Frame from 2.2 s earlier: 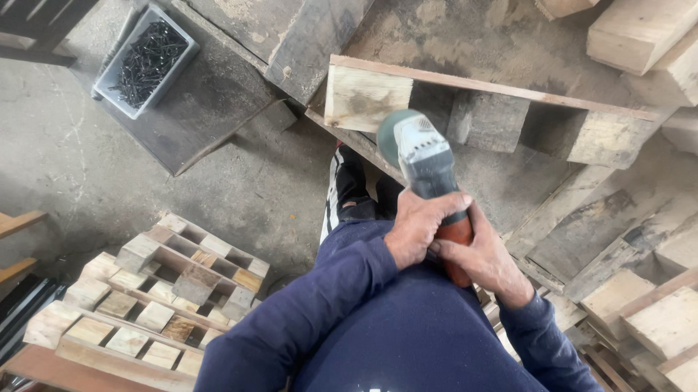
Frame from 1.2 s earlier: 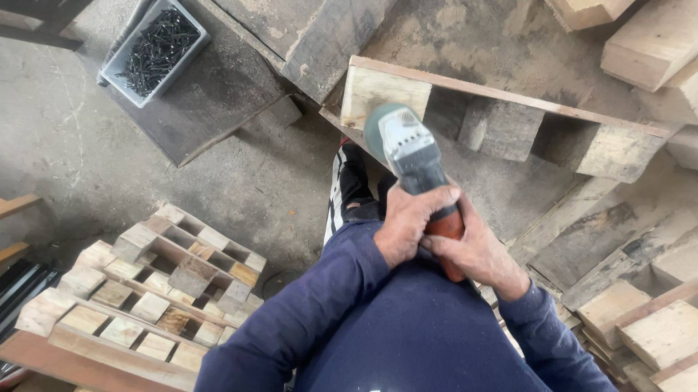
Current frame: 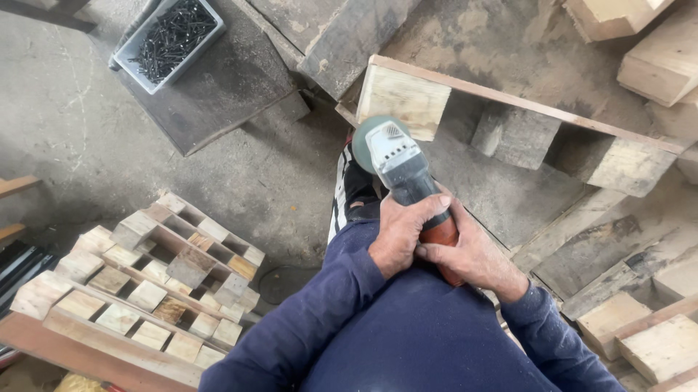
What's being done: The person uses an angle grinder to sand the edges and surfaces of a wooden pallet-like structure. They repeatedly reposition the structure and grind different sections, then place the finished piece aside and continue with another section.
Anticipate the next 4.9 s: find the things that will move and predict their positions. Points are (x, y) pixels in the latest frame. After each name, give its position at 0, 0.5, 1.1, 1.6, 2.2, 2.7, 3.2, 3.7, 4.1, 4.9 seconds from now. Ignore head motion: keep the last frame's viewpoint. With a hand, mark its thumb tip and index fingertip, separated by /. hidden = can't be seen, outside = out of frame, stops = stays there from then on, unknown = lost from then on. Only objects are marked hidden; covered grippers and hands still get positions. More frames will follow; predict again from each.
angle grinder with orange handle: (411, 185) (417, 186) (404, 156) (410, 176) (430, 163) (447, 193) (427, 179) (450, 189) (463, 194) (467, 183)
left hand: (442, 196)/(438, 185) (450, 194)/(445, 182) (434, 175)/(430, 166) (440, 180)/(436, 171) (459, 181)/(454, 173) (477, 206)/(469, 193) (451, 196)/(449, 186) (479, 208)/(473, 197) (492, 214)/(485, 202) (496, 203)/(489, 192)
right hand: (416, 250)/(432, 183) (420, 245)/(438, 179) (414, 228)/(428, 165) (420, 236)/(430, 166) (436, 233)/(452, 172) (449, 255)/(468, 192) (434, 245)/(457, 177) (454, 252)/(477, 189) (461, 255)/(486, 195) (457, 247)/(486, 188)

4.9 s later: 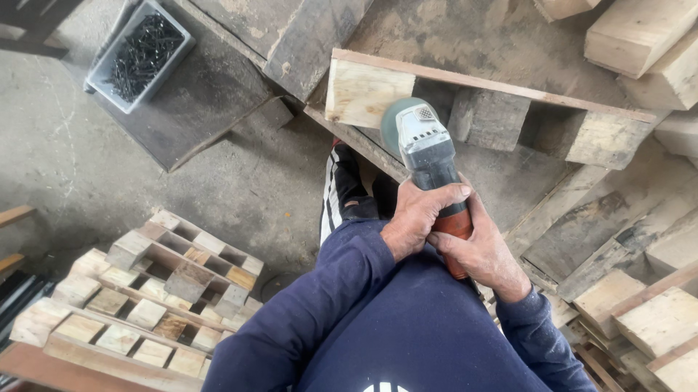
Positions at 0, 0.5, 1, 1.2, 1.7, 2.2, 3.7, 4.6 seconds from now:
angle grinder with orange handle: (434, 171) (431, 158) (419, 158) (417, 176) (374, 154) (375, 149) (421, 148) (438, 148)
left hand: (463, 188)/(457, 178) (460, 176)/(454, 167) (449, 174)/(447, 168) (449, 188)/(443, 179) (401, 170)/(401, 162) (402, 163)/(402, 155) (449, 159)/(447, 147) (466, 164)/(460, 151)
right hand: (428, 235)/(455, 175) (432, 225)/(454, 174) (424, 229)/(440, 173) (419, 240)/(437, 178) (387, 223)/(402, 158) (389, 221)/(402, 153) (429, 210)/(449, 142) (439, 214)/(466, 144)

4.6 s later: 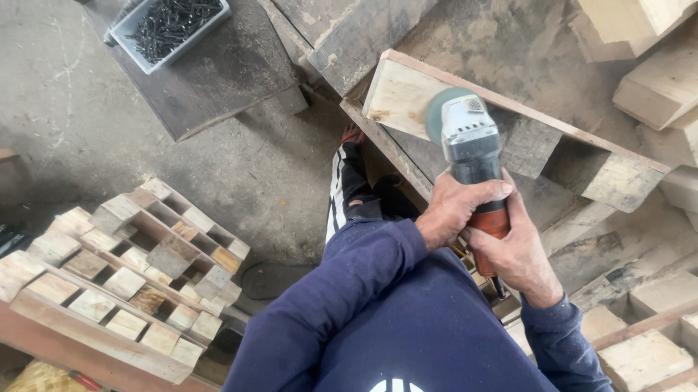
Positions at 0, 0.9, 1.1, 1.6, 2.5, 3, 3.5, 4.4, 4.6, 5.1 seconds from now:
angle grinder with orange handle: (476, 166) (521, 212) (536, 217) (560, 228) (546, 227) (583, 229) (561, 201) (558, 186) (565, 191) (572, 194)
left hand: (503, 187)/(495, 172) (547, 235)/(536, 221) (560, 240)/(550, 227) (582, 253)/(571, 240) (576, 251)/(562, 235) (610, 252)/(595, 237) (594, 221)/(581, 211) (589, 205)/(576, 196) (598, 210)/(583, 200) (605, 216)/(588, 208)
right hand: (468, 230)/(503, 167) (505, 266)/(544, 217) (523, 273)/(558, 221) (539, 277)/(580, 234) (540, 281)/(572, 230) (573, 283)/(606, 228) (569, 263)/(590, 202) (563, 250)/(583, 187) (564, 253)/(591, 192) (568, 255)/(594, 198)

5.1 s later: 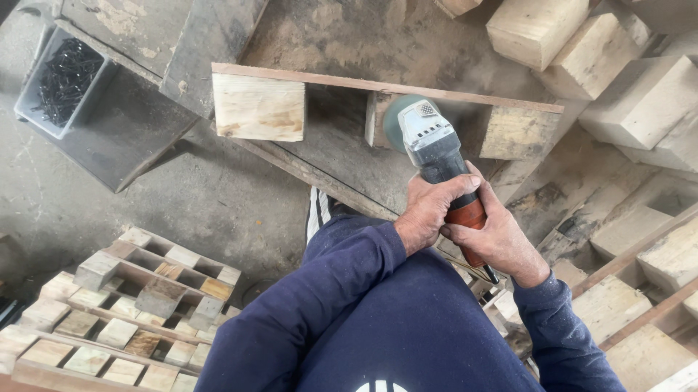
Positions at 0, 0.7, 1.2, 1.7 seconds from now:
angle grinder with orange handle: (442, 164) (453, 167) (472, 175) (421, 167)
left hand: (472, 181)/(466, 174) (483, 182)/(475, 174) (500, 196)/(493, 183) (451, 182)/(448, 176)
right hand: (446, 229)/(468, 163) (456, 229)/(477, 166) (464, 236)/(498, 175) (431, 230)/(452, 160)

